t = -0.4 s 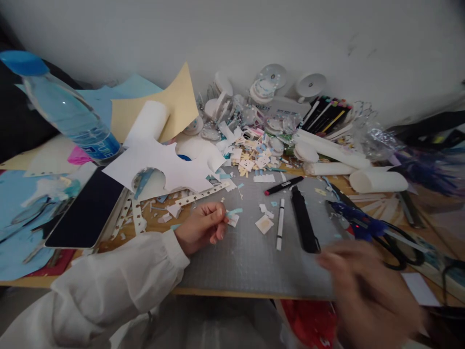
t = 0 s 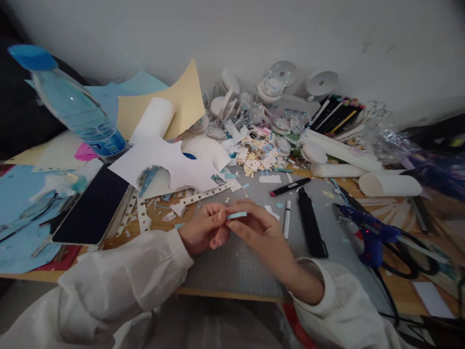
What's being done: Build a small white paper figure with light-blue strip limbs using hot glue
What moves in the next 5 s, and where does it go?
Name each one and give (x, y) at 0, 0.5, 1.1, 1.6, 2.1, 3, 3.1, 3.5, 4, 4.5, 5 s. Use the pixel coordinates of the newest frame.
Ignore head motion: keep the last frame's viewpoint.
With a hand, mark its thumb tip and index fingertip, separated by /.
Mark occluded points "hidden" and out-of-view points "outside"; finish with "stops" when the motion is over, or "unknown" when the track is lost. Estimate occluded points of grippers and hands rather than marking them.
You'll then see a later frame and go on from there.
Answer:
light-blue paper strip: (237, 215) (234, 219) (254, 209) (251, 229) (254, 230) (252, 229) (252, 229) (251, 227) (250, 228) (252, 218) (264, 221)
small white paper figure body with blue limb: (235, 220) (234, 219) (233, 219) (242, 236) (244, 231) (244, 228) (243, 228) (243, 226) (242, 227) (231, 214) (243, 218)
left hand: (226, 211)/(224, 230) (230, 209)/(231, 225) (237, 222)/(238, 214) (249, 239)/(247, 228) (249, 238)/(248, 221) (249, 230)/(249, 219) (249, 229)/(247, 220) (249, 227)/(245, 218) (250, 229)/(245, 221) (239, 212)/(234, 207) (246, 225)/(244, 213)
right hand: (230, 226)/(229, 214) (242, 216)/(242, 217) (257, 210)/(257, 215) (251, 229)/(260, 231) (256, 233)/(265, 233) (256, 232)/(264, 232) (255, 232)/(263, 233) (254, 230)/(262, 231) (253, 231)/(260, 232) (266, 213)/(271, 212) (256, 221)/(257, 219)

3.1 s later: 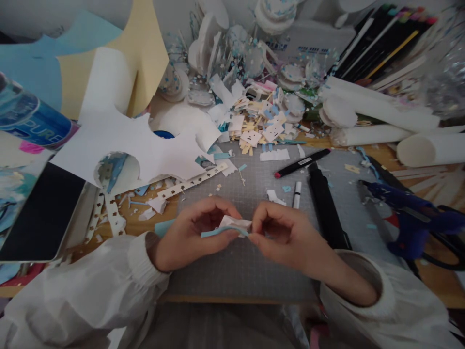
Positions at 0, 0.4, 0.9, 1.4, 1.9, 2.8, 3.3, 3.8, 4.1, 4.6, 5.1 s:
light-blue paper strip: (244, 233) (244, 230) (242, 232) (245, 217) (260, 222) (260, 222) (257, 228) (250, 230) (257, 231) (249, 208) (249, 208)
small white paper figure body with blue limb: (235, 227) (235, 225) (234, 226) (220, 210) (234, 217) (239, 222) (241, 224) (242, 226) (239, 223) (233, 215) (233, 215)
left hand: (240, 234)/(238, 221) (240, 231)/(236, 218) (241, 234)/(236, 222) (226, 210)/(220, 203) (235, 229)/(234, 212) (240, 238)/(240, 214) (238, 238)/(242, 215) (238, 239)/(242, 218) (232, 231)/(243, 214) (233, 247)/(248, 212) outside
right hand: (249, 237)/(260, 239) (247, 234)/(258, 236) (246, 235)/(256, 237) (264, 212)/(271, 210) (249, 224)/(251, 220) (243, 222)/(257, 227) (248, 225)/(251, 230) (250, 220)/(251, 215) (310, 180)/(306, 199) (329, 230)/(318, 236) (263, 332)/outside

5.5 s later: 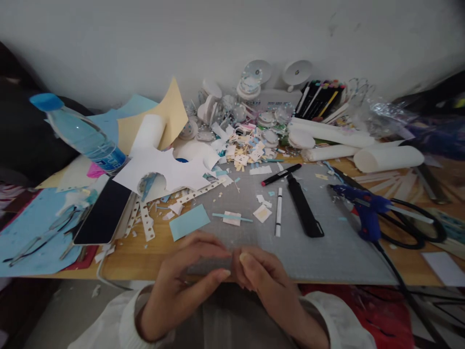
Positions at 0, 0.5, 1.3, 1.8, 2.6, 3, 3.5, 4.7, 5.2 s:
light-blue paper rectangle: (190, 223) (190, 223) (191, 220) (214, 241) (225, 243) stops
black craft knife: (304, 207) (304, 207) (304, 207) (298, 204) (301, 244) (251, 248) (243, 243) hidden hidden
left hand: (227, 273)/(232, 259) (228, 262)/(231, 267) (189, 227)/(192, 215) (211, 262)/(219, 249) (218, 255)/(228, 248) (214, 252)/(227, 245) (211, 248)/(227, 244) (221, 255)/(227, 246) (220, 255)/(228, 243)
right hand: (243, 253)/(251, 286) (236, 258)/(255, 285) (234, 246)/(225, 234) (309, 223)/(312, 233) (306, 265)/(304, 242) (267, 283)/(256, 246) (257, 279)/(246, 245) unknown

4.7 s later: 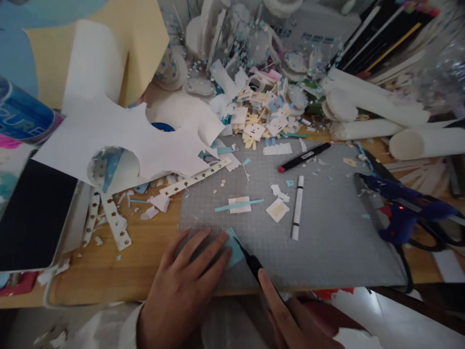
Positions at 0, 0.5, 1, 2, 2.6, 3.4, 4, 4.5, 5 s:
light-blue paper rectangle: (232, 248) (233, 253) (234, 256) (191, 225) (180, 226) stops
black craft knife: hidden hidden (281, 308) (356, 216) (348, 213) (363, 219) (357, 221) (352, 222) (341, 207)
light-blue paper strip: hidden hidden (245, 240) (245, 240) (255, 249) (247, 237) (243, 252) (240, 245) (242, 242)
left hand: (227, 276)/(231, 254) (225, 274)/(233, 252) (220, 272)/(234, 255) (185, 246)/(195, 231) (256, 250)/(252, 239) (242, 271)/(245, 245) (226, 249)/(239, 236) (235, 258)/(234, 247) (231, 260)/(232, 247)

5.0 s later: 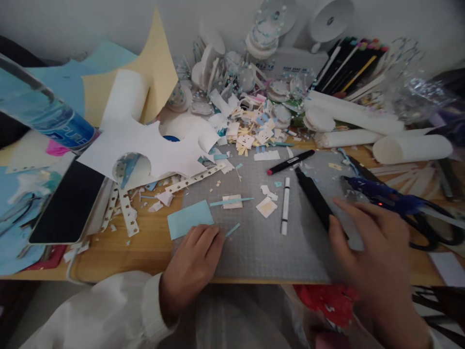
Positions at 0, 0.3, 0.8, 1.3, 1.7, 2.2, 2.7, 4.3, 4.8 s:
light-blue paper strip: (232, 231) (230, 233) (227, 223) (241, 224) (239, 217) (237, 217) (238, 217) (223, 197) (224, 201)
left hand: (221, 245)/(224, 238) (217, 238)/(223, 236) (219, 210)/(229, 208) (232, 219)/(238, 220) (232, 221)/(239, 218) (231, 220)/(237, 220) (232, 219)/(239, 219) (224, 198)/(221, 198) (227, 201)/(223, 205)
right hand: (333, 221)/(334, 199) (271, 230)/(258, 222) (235, 221)/(232, 222) (247, 219)/(241, 216) (245, 221)/(241, 222) stops

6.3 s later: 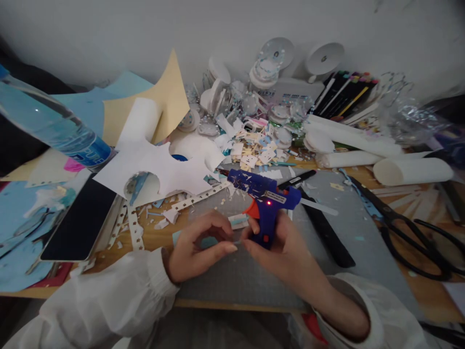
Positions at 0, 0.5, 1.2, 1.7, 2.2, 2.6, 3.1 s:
blue hot glue gun: (264, 193) (303, 191) (299, 202) (291, 211) (289, 214) stops
light-blue paper strip: (238, 242) (239, 236) (234, 221) (239, 229) stops
left hand: (236, 250)/(233, 239) (237, 240)/(239, 244) (237, 227)/(236, 224) (240, 234)/(233, 234) stops
right hand: (242, 240)/(256, 226) (275, 220)/(289, 215) (291, 218)/(302, 209) (286, 226)/(298, 216) stops

